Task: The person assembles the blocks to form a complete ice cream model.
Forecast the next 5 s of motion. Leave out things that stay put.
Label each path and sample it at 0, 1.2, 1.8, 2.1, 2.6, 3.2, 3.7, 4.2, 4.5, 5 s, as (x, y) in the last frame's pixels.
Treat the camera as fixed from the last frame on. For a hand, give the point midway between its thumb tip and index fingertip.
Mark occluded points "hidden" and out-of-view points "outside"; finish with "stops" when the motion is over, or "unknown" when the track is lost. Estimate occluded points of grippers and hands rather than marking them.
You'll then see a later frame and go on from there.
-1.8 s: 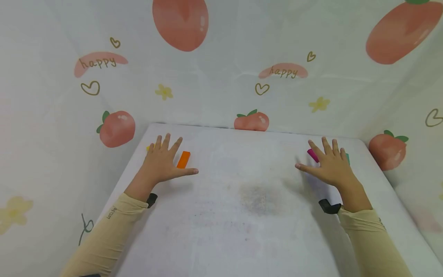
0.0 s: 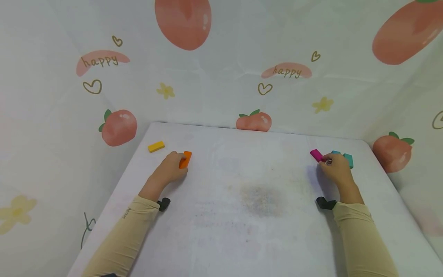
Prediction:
orange block: (186, 159) (194, 164) (201, 168) (205, 170) (214, 177) (224, 185) (235, 190) (242, 195) stops
magenta block: (318, 155) (315, 156) (313, 156) (312, 156) (312, 156) (311, 156) (310, 156) (311, 156) (310, 156) (306, 155)
left hand: (182, 164) (191, 171) (199, 175) (203, 178) (214, 184) (224, 195) (234, 201) (239, 208) stops
right hand: (322, 162) (319, 161) (317, 162) (316, 162) (315, 162) (314, 162) (314, 162) (314, 162) (314, 162) (310, 162)

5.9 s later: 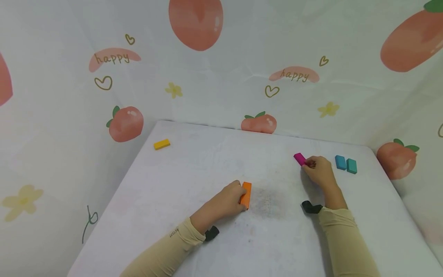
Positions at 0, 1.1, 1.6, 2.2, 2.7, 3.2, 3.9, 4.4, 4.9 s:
magenta block: (300, 159) (287, 161) (282, 161) (276, 161) (272, 162) (268, 163) stops
left hand: (244, 207) (244, 207) (243, 208) (244, 207) (243, 207) (244, 207) (244, 206) (245, 199) (258, 174)
right hand: (304, 165) (290, 167) (285, 168) (280, 168) (276, 169) (273, 170) unknown

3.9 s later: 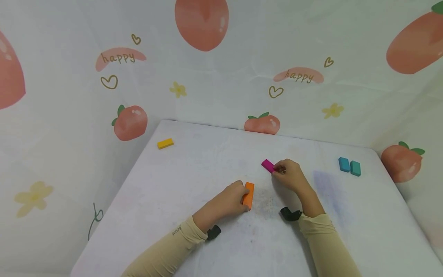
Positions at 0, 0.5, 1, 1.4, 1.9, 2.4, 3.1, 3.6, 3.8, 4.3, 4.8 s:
magenta block: (269, 165) (268, 166) (269, 166) (270, 166) (272, 168) (268, 169) (264, 171) (261, 172) (259, 173) (256, 175) (253, 178)
left hand: (246, 206) (248, 199) (260, 174) (270, 164) (271, 166) (264, 168) (259, 170) (257, 171) (255, 173) (252, 175) (249, 177)

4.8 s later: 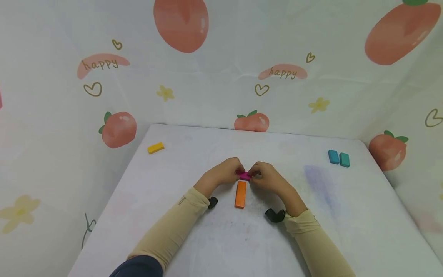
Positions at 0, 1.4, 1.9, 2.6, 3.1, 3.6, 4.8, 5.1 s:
blue block: (334, 156) (334, 156) (334, 156) (332, 155) (332, 154) (331, 154) (325, 154) (318, 153)
right hand: (248, 179) (247, 181) (265, 163) (310, 150) (330, 151) (334, 157) (328, 158) (321, 157)

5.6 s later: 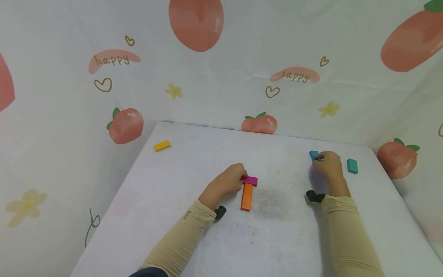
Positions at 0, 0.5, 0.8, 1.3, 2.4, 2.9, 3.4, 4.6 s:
blue block: (315, 156) (301, 155) (295, 155) (282, 155) (265, 159) (261, 160) (258, 162) (251, 168)
right hand: (317, 160) (303, 159) (296, 158) (284, 159) (267, 163) (263, 165) (261, 167) (254, 172)

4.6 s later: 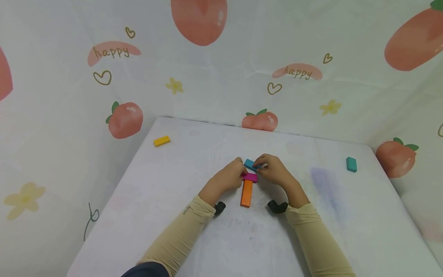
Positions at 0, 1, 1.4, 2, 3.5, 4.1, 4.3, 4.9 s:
right hand: (254, 169) (253, 173) (254, 172) (254, 173) (303, 154) (327, 155) (334, 155) (349, 162)

